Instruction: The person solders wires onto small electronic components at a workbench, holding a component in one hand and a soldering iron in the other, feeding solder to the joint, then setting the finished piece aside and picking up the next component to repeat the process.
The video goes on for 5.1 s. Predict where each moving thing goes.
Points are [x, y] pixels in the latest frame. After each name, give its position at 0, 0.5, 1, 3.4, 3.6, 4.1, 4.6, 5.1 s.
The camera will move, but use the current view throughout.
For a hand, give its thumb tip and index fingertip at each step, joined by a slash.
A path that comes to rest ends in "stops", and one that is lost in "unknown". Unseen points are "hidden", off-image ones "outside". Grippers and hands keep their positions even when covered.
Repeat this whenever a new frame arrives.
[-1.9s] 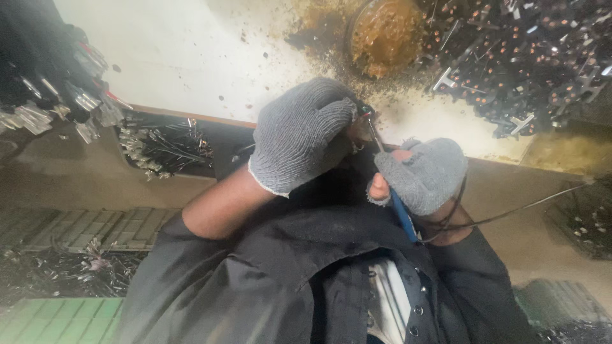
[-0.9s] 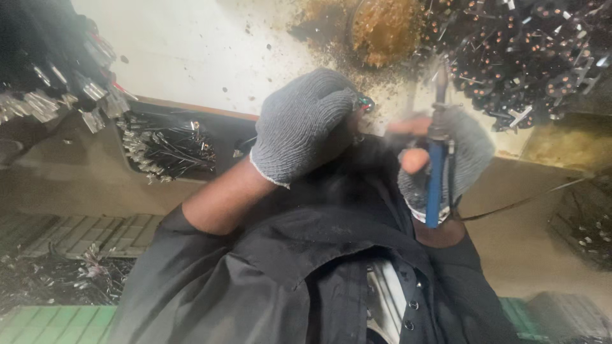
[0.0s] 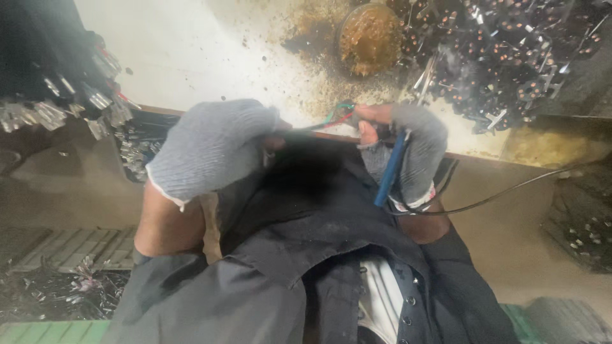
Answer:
blue-handled soldering iron: [404, 139] [490, 110] [427, 146] [395, 128] [395, 129] [449, 161] [438, 154] [438, 157]
small round black component: hidden hidden [360, 136] [350, 107] [349, 109] stops
left hand: [283, 141]/[285, 125] [348, 109]/[392, 98] [348, 146]/[364, 121] outside outside/[2, 2] [301, 179]/[307, 151] [354, 159]/[356, 145] [350, 152]/[350, 147]
right hand: [365, 123]/[372, 112] [448, 94]/[495, 80] [366, 141]/[372, 136] [346, 118]/[371, 112] [343, 118]/[377, 113] [355, 166]/[373, 153] [356, 161]/[370, 150] [364, 156]/[378, 147]

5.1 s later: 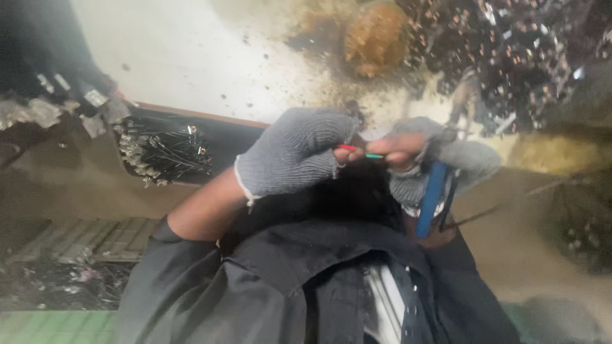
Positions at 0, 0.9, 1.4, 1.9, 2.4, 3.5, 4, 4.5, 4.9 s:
blue-handled soldering iron: [443, 161] [441, 139] [434, 150] [421, 139] [402, 140] [398, 185] [398, 186] [385, 181] [386, 180]
black cable with red and green wires: [348, 150] [347, 136] [342, 149] [319, 70] [326, 61] [341, 135] [343, 136] stops
left hand: [353, 154]/[353, 148] [349, 140]/[349, 130] [352, 155]/[345, 142] [346, 89]/[333, 80] [350, 66]/[335, 61] [337, 140]/[330, 129] [339, 143]/[334, 132] [341, 143]/[336, 128] [343, 145]/[338, 126]
right hand: [367, 158]/[381, 148] [367, 142]/[375, 136] [368, 154]/[372, 150] [385, 127]/[385, 124] [397, 122]/[387, 116] [374, 181]/[387, 160] [380, 173]/[389, 166] [377, 169]/[379, 180] [363, 176]/[370, 169]

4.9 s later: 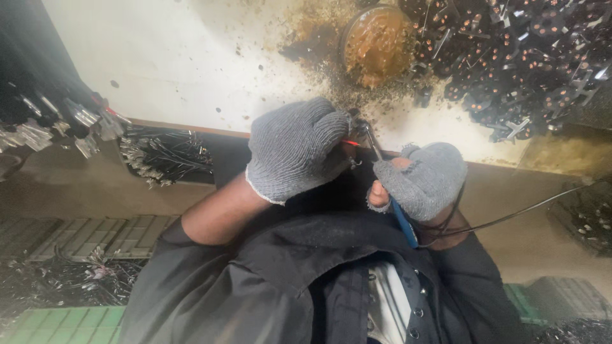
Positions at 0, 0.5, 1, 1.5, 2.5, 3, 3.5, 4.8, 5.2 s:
blue-handled soldering iron: [391, 186] [399, 190] [393, 188] [429, 165] [434, 157] [430, 157] [433, 158] [425, 145] [437, 156]
small round black component: [360, 128] [360, 128] [360, 128] [360, 128] [371, 129] [374, 134] [363, 126] hidden hidden
black cable with red and green wires: [349, 142] [349, 142] [350, 141] [350, 140] [358, 149] [360, 154] [356, 163] [318, 55] [306, 146]
left hand: [345, 152]/[340, 133] [344, 148]/[340, 134] [345, 147]/[337, 133] [347, 147]/[341, 133] [349, 154]/[344, 136] [345, 164]/[346, 151] [352, 170]/[346, 157] [341, 58]/[323, 56] [329, 151]/[315, 145]
right hand: [367, 182]/[375, 175] [371, 185]/[380, 178] [367, 184]/[378, 178] [396, 174]/[381, 137] [366, 161]/[381, 145] [365, 157]/[374, 153] [367, 166]/[374, 160] [371, 130]/[377, 124] [363, 143]/[384, 123]

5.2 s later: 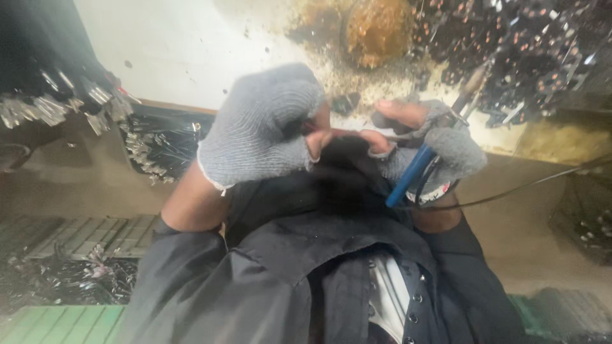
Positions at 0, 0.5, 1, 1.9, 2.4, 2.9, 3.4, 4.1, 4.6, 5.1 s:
blue-handled soldering iron: [435, 141] [428, 146] [404, 141] [399, 141] [400, 178] [389, 177] [403, 176] [387, 178] [430, 158] [407, 147]
small round black component: hidden [367, 130] [355, 116] stops
black cable with red and green wires: [308, 125] [350, 182] [342, 129] [349, 125] [351, 121] [351, 117] [350, 118] [352, 120] [350, 119] hidden
left hand: [330, 130]/[317, 124] [348, 185]/[334, 170] [338, 131]/[333, 126] [347, 122]/[352, 107] [348, 121]/[346, 108] [348, 125]/[343, 112] [347, 125]/[342, 114] [347, 122]/[340, 115] [344, 119]/[343, 111] [354, 127]/[342, 113]
right hand: [363, 130]/[383, 109] [369, 135]/[377, 124] [363, 127]/[371, 106] [374, 118]/[369, 127] [373, 182]/[378, 156] [374, 176]/[381, 171] [390, 172]/[396, 153] [375, 171]/[374, 169] [400, 149]/[404, 136] [370, 133]/[370, 125]

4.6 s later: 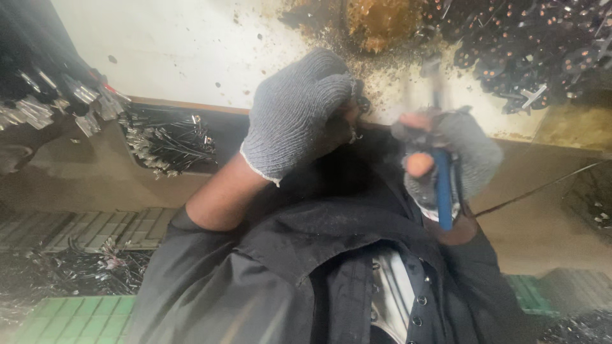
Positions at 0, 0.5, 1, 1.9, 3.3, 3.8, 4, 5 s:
blue-handled soldering iron: [441, 148] [416, 137] [415, 134] [458, 123] [428, 138] [436, 150] [389, 134] [384, 159]
small round black component: hidden hidden hidden hidden [352, 131] [336, 127] [340, 112] [358, 88]
left hand: [347, 108]/[345, 100] [357, 116]/[345, 102] [346, 119]/[340, 107] [389, 91]/[389, 56] [342, 139]/[337, 128] [332, 132]/[332, 118] [332, 127]/[328, 111] [347, 99]/[350, 84]
right hand: [408, 139]/[412, 124] [375, 122]/[375, 114] [370, 119]/[369, 99] [382, 108]/[385, 89] [397, 140]/[378, 124] [376, 146]/[387, 128] [364, 113]/[364, 115] [365, 156]/[378, 170]

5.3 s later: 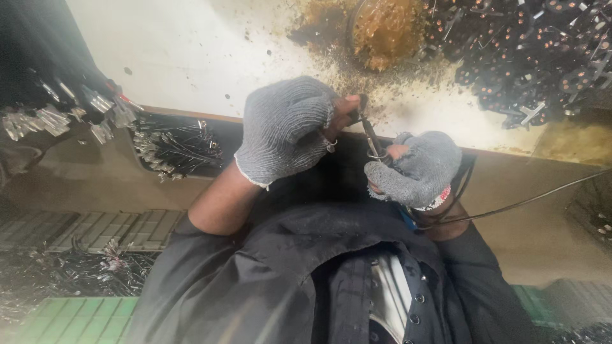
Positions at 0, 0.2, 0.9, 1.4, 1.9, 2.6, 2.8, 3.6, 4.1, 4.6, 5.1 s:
blue-handled soldering iron: [385, 170] [386, 169] [382, 170] [384, 170] [405, 176] [430, 127] [430, 125] [423, 128] [459, 138] [457, 130] [458, 139]
black cable with red and green wires: hidden hidden hidden hidden hidden hidden hidden hidden [352, 155] [366, 131] [360, 130]
left hand: [350, 115]/[363, 99] [350, 115]/[365, 97] [360, 105]/[346, 116] [341, 110]/[353, 101] [343, 114]/[349, 105] [267, 95]/[258, 81] outside outside [316, 180]/[330, 166] [360, 146]/[348, 133] [356, 140]/[351, 130]
right hand: [367, 165]/[378, 170] [366, 166]/[378, 172] [360, 168]/[368, 150] [368, 169]/[371, 176] [382, 178]/[392, 166] [370, 122]/[397, 111] [373, 111]/[394, 110] [372, 110]/[389, 109] [374, 147]/[382, 139] [385, 141]/[384, 133] [393, 141]/[390, 133]

